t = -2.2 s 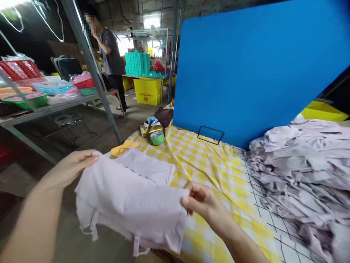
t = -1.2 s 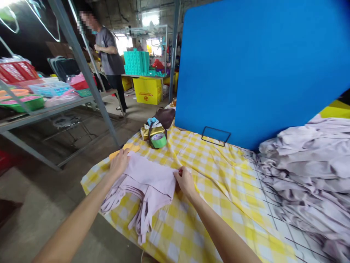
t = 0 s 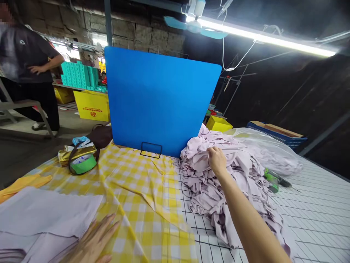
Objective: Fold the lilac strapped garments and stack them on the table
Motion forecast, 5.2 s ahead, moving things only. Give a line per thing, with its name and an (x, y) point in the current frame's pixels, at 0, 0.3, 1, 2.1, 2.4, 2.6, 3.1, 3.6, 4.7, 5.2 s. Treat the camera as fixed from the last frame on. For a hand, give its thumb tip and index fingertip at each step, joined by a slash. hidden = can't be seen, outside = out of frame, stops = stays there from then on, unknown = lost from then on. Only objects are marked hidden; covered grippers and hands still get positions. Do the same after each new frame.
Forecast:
lilac strapped garment: (207, 151) (170, 186) (132, 249) (155, 243) (154, 249) (156, 246) (147, 253) (155, 248) (175, 255) outside
left hand: (105, 252)/(119, 225) (134, 247)/(138, 222) (124, 246)/(119, 260) (108, 212)/(115, 196) outside outside (103, 223)/(95, 237) outside (128, 243)/(134, 235) outside
right hand: (210, 152)/(205, 152) (183, 192)/(174, 192) (148, 234)/(147, 230) (190, 218)/(192, 222) (180, 233)/(179, 223) (183, 244)/(176, 239) (188, 236)/(185, 246) (182, 235)/(185, 238) (202, 260)/(190, 229) unknown

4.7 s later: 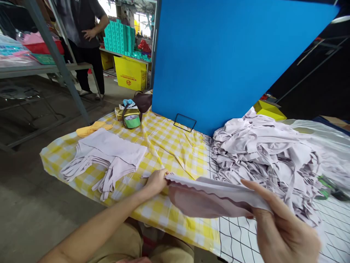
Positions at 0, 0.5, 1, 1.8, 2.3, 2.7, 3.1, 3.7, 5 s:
lilac strapped garment: (211, 197) (232, 221) (198, 220) (176, 197) (177, 194) (177, 192) (177, 192) (178, 186) (173, 185)
left hand: (167, 181)/(171, 179) (150, 174)/(160, 168) (152, 169)/(160, 167) (154, 171)/(150, 174) (155, 167)/(157, 162) (152, 167)/(158, 166) (153, 170)/(156, 157) (154, 162)/(159, 152) (191, 233)/(199, 211)

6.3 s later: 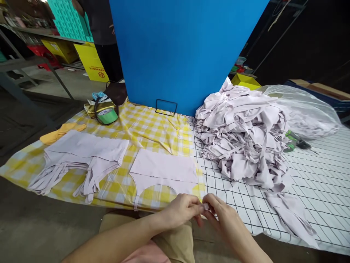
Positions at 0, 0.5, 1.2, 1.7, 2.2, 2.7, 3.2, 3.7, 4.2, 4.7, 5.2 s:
lilac strapped garment: (164, 172) (165, 171) (164, 167) stops
left hand: (209, 207)/(208, 216) (204, 197)/(199, 205) (176, 177)/(176, 180) stops
right hand: (205, 206)/(204, 207) (201, 201)/(194, 196) (189, 182)/(183, 181) (185, 176)/(180, 175) (184, 176)/(179, 175) (184, 176)/(178, 176) (182, 175)/(177, 179) (180, 175)/(179, 178) (179, 182)/(182, 180) (180, 176)/(179, 177) (179, 175)/(178, 178)

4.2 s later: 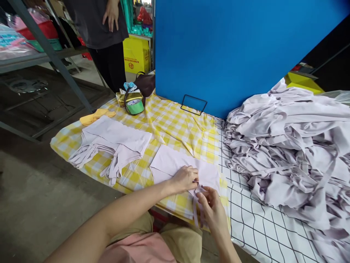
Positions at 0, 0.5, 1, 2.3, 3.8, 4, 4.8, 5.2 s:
left hand: (197, 183)/(197, 184) (197, 183)/(197, 183) (197, 183)/(196, 183) (200, 193)/(198, 182) (154, 203)/(176, 198) (166, 213)/(174, 219) (172, 177)/(167, 187) (169, 180)/(161, 192)
right hand: (200, 190)/(202, 187) (200, 183)/(199, 184) (200, 181)/(198, 184) (204, 203)/(205, 205) unknown

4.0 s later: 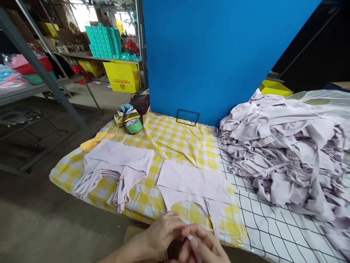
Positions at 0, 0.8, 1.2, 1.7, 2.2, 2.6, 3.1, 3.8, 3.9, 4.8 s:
left hand: (183, 233)/(193, 238) (183, 193)/(179, 204) (180, 196)/(174, 211) (179, 189)/(180, 189) (180, 184)/(181, 185) (180, 184)/(181, 185) (179, 184)/(181, 187) (178, 186)/(180, 188) (178, 188)/(180, 187) (179, 185)/(179, 186)

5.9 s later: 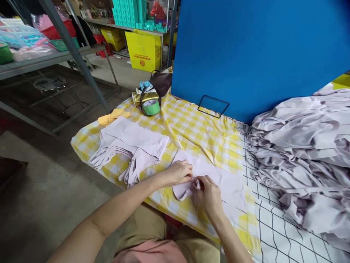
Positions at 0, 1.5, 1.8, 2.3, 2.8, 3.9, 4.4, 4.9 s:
lilac strapped garment: (209, 178) (210, 183) (210, 184) (210, 183) (206, 183) (217, 185) (126, 175) (137, 141)
left hand: (192, 180)/(191, 180) (186, 179)/(190, 180) (187, 178)/(191, 180) (181, 179)/(192, 182) (185, 167)/(191, 158) (192, 170)/(192, 170) (49, 126)/(65, 117) (119, 119)/(120, 115)
right hand: (200, 186)/(194, 181) (182, 195)/(189, 182) (183, 188)/(189, 177) (164, 244)/(168, 219) (232, 204)/(226, 198) (246, 180)/(245, 180) unknown

